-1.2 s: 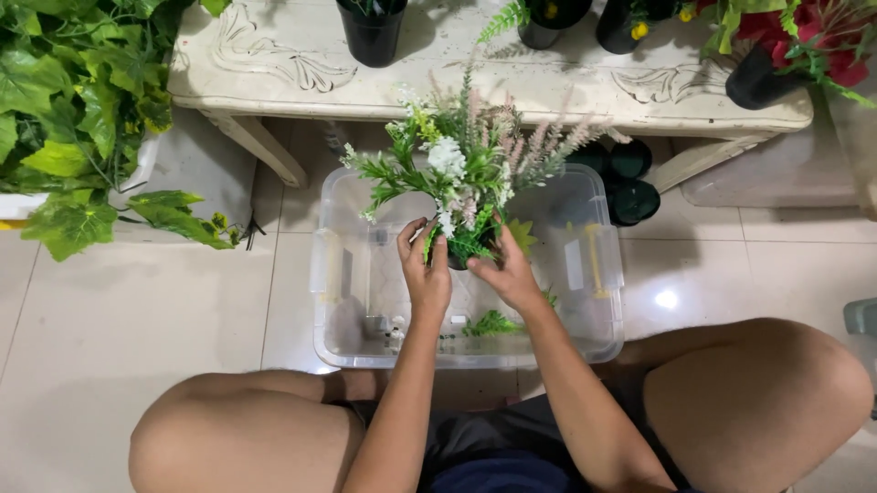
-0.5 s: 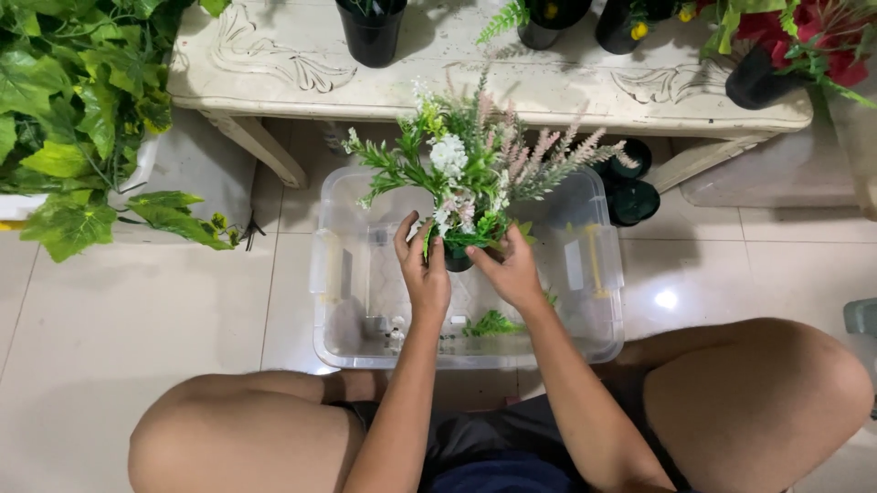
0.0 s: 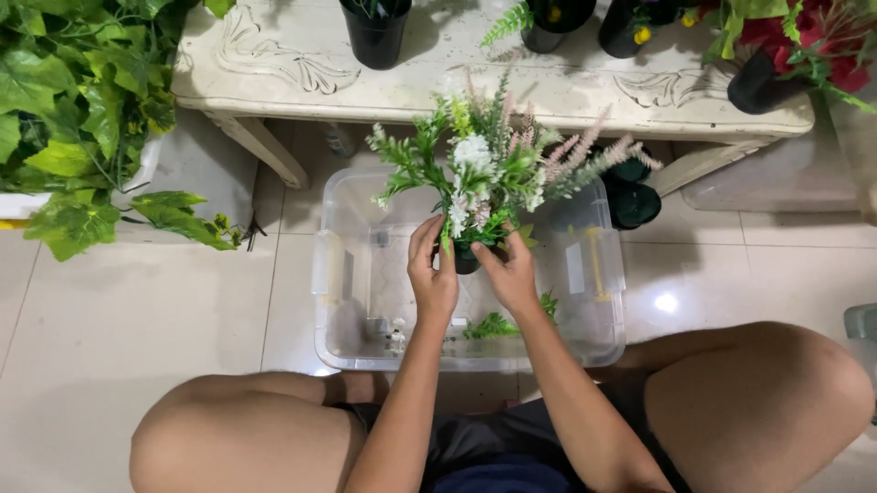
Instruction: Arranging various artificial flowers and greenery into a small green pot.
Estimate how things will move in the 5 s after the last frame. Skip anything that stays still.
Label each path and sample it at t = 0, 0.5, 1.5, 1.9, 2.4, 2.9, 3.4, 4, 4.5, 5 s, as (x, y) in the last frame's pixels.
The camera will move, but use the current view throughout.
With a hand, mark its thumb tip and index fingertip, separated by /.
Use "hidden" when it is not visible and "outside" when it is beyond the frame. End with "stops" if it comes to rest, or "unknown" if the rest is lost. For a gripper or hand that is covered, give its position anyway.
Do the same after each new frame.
small green pot with white and pink artificial flowers: (473, 196) (470, 193) (467, 190) (470, 189) (473, 188) (478, 186) (485, 177) (488, 182) (488, 178) (497, 174)
left hand: (447, 237)/(446, 212) (449, 240)/(446, 220) (448, 227)/(424, 207) (447, 226)/(426, 202) (421, 222)/(444, 223) (459, 223)/(446, 211) (430, 224)/(446, 214) (442, 219)/(440, 211) (446, 218)/(441, 216) (452, 220)/(457, 210)
right hand: (471, 243)/(487, 221) (480, 244)/(498, 212) (483, 237)/(516, 209) (486, 233)/(503, 205) (487, 235)/(511, 206) (480, 239)/(510, 204) (456, 251)/(537, 190) (457, 254)/(533, 187) (459, 250)/(532, 188) (468, 245)/(540, 188)

